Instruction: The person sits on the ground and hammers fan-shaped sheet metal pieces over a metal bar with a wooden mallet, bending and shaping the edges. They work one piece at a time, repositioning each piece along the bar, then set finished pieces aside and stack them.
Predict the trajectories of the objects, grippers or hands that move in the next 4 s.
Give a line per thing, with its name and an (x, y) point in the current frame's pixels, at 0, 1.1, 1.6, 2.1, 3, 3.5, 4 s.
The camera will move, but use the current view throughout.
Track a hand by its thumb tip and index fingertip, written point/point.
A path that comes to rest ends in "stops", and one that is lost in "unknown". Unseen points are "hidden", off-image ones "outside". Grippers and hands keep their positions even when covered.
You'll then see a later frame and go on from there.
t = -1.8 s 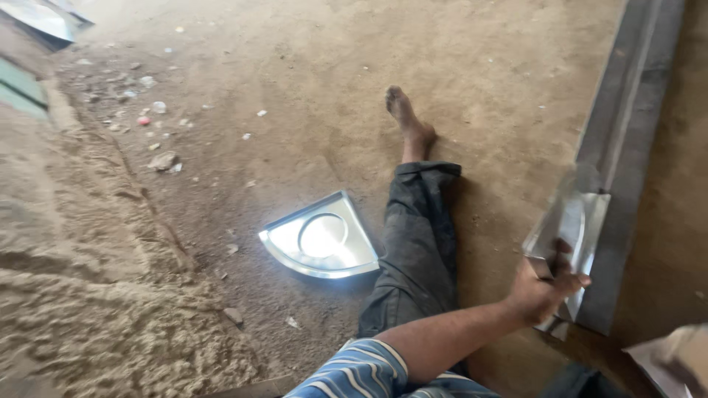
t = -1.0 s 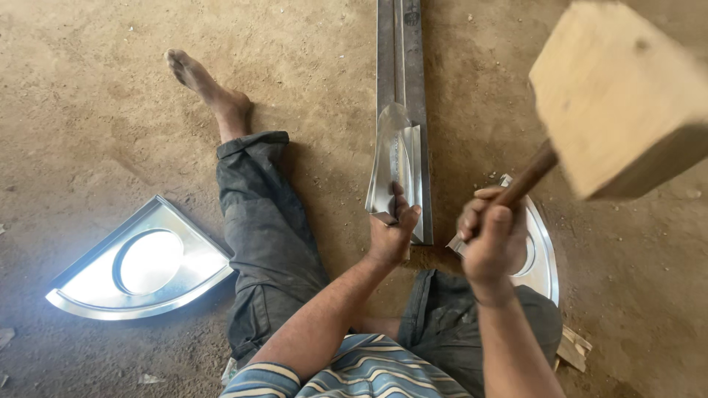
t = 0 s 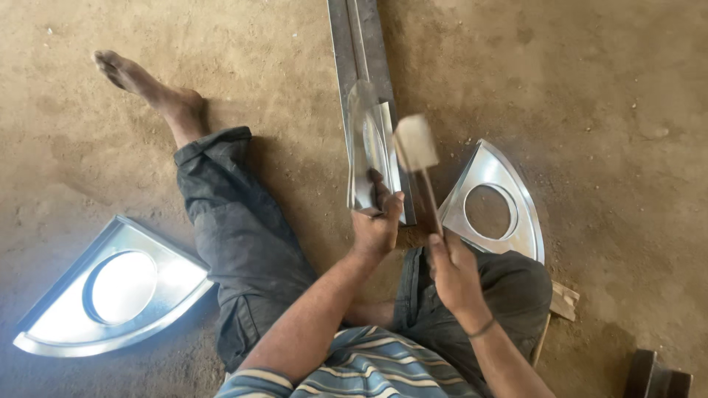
wooden mallet with dark handle: (420, 164) (453, 205) (514, 167) (417, 116) (412, 106) (453, 144) (433, 203)
right hand: (436, 237)/(425, 244) (449, 280)/(440, 296) (452, 229)/(442, 233) (426, 178)/(423, 189) (425, 168)/(420, 183) (443, 218)/(439, 224) (441, 276)/(444, 291)

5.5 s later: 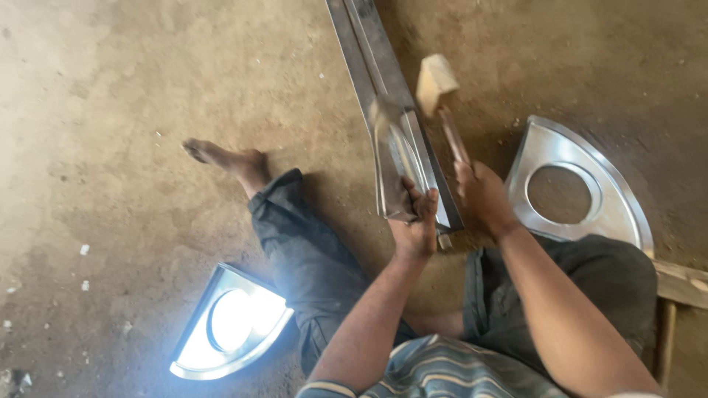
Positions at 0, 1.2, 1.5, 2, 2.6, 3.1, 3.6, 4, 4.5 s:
fan-shaped sheet metal piece with round hole: (398, 160) (394, 146) (389, 148) (380, 148) (376, 145) (377, 142) (380, 144) (383, 151) (386, 153)
wooden mallet with dark handle: (442, 99) (485, 164) (497, 183) (422, 134) (530, 92) (470, 179) (488, 196) (501, 210) (465, 201)
left hand: (433, 195)/(416, 184) (408, 161)/(413, 165) (394, 176)/(405, 178) (394, 181)/(405, 188) (387, 173)/(399, 181) (383, 165)/(397, 167) (381, 162)/(394, 167) (383, 162)/(393, 167) (391, 178)/(402, 181)

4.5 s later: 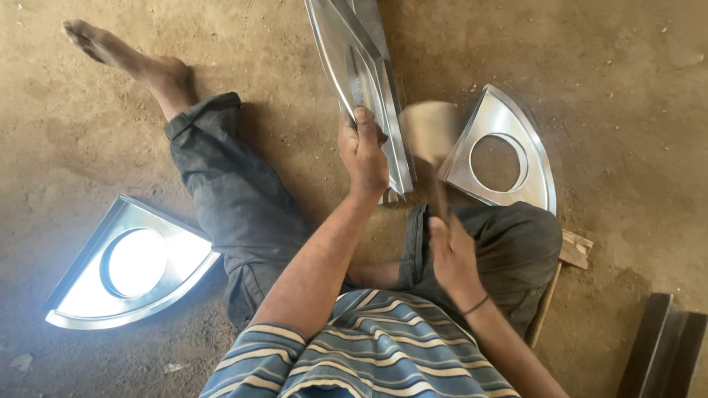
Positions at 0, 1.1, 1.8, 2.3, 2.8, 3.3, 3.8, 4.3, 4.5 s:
fan-shaped sheet metal piece with round hole: (360, 80) (372, 103) (372, 85) (378, 80) (381, 81) (375, 69) (352, 137) (365, 139) (372, 144)
wooden mallet with dark handle: (433, 151) (423, 93) (448, 129) (437, 188) (475, 168) (443, 156) (472, 174) (491, 170) (470, 154)
left hand: (361, 110)/(371, 118) (377, 159)/(385, 162) (372, 131)/(381, 136) (381, 103)/(388, 116) (384, 87)/(391, 98) (382, 88)/(385, 104) (309, 122)/(308, 120) (333, 121)/(321, 116) (337, 129)/(325, 124)
right hand: (445, 222)/(441, 232) (433, 172)/(430, 186) (446, 220)/(442, 232) (451, 258)/(447, 264) (465, 245)/(454, 257) (455, 231)/(449, 246) (464, 246)/(471, 253) (467, 229)/(472, 232) (462, 212)/(457, 206)

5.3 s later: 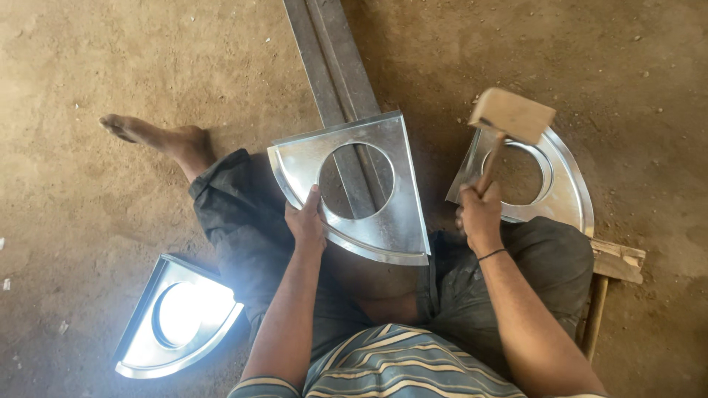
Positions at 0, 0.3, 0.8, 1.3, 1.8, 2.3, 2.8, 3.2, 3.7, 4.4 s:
fan-shaped sheet metal piece with round hole: (355, 186) (354, 184) (357, 178) (349, 168) (351, 165) (353, 170) (360, 196) (362, 202) (358, 191) (350, 169)
wooden mallet with dark handle: (504, 133) (500, 126) (454, 168) (500, 177) (544, 205) (472, 236) (505, 189) (457, 180) (492, 183) (470, 228)
left hand: (315, 184)/(309, 182) (313, 183)/(306, 183) (311, 176)/(303, 174) (308, 166)/(303, 164) (310, 166)/(306, 166) (310, 174)/(306, 171) (320, 195)/(316, 196) (320, 202)/(318, 200) (327, 223)/(321, 211) (312, 197)/(300, 197)
right hand: (456, 187)/(463, 190) (455, 190)/(465, 194) (458, 227)/(473, 228) (480, 247)/(493, 250) (491, 276)/(503, 281) (474, 302)/(488, 301) (466, 257)/(476, 260) (450, 242)/(459, 243) (462, 246)/(468, 248) (477, 287)/(480, 287)

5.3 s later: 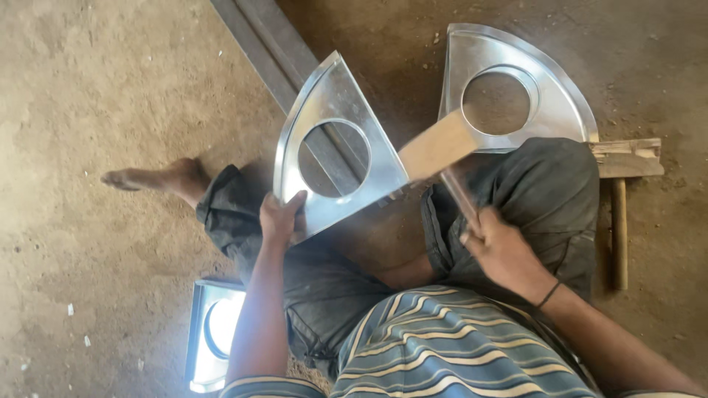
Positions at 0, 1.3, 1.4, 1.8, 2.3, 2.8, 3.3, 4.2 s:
fan-shaped sheet metal piece with round hole: (333, 156) (347, 193) (345, 194) (348, 195) (352, 196) (344, 178) (376, 125) (318, 126)
wooden mallet with dark handle: (446, 165) (453, 98) (415, 120) (432, 104) (423, 84) (429, 117) (471, 97) (440, 125)
left hand: (301, 195)/(289, 199) (311, 224)/(300, 232) (313, 231)/(298, 228) (319, 232)/(306, 240) (320, 232)/(305, 244) (315, 216)/(293, 214) (388, 202)/(358, 167) (368, 164)/(365, 160)
right hand: (474, 224)/(491, 220) (449, 175)/(461, 172) (433, 180)/(442, 174) (437, 175)/(445, 177) (432, 154)/(440, 154) (442, 183)/(451, 182) (457, 169)/(467, 166) (450, 190)/(457, 192)

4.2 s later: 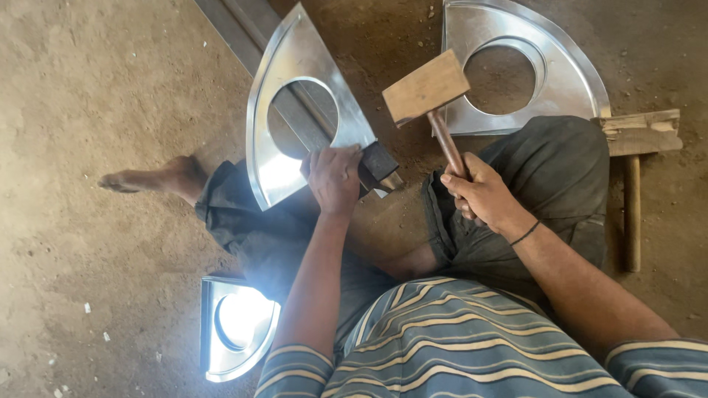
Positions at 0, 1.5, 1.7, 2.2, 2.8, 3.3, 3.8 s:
fan-shaped sheet metal piece with round hole: (303, 116) (311, 93) (306, 94) (298, 98) (303, 162) (287, 161) (308, 163)
wooden mallet with dark handle: (433, 107) (448, 77) (471, 68) (407, 113) (464, 96) (481, 96) (658, 83)
left hand: (359, 153)/(356, 149) (368, 133)/(362, 133) (367, 133)/(360, 136) (357, 135)/(349, 133) (319, 154)/(329, 151) (331, 201)/(348, 169) (334, 184)/(358, 175)
right hand: (446, 176)/(454, 177) (440, 154)/(452, 154) (440, 156)/(450, 157) (424, 180)/(433, 176) (453, 187)/(457, 183) (463, 205)/(456, 209) (508, 235)/(486, 225)

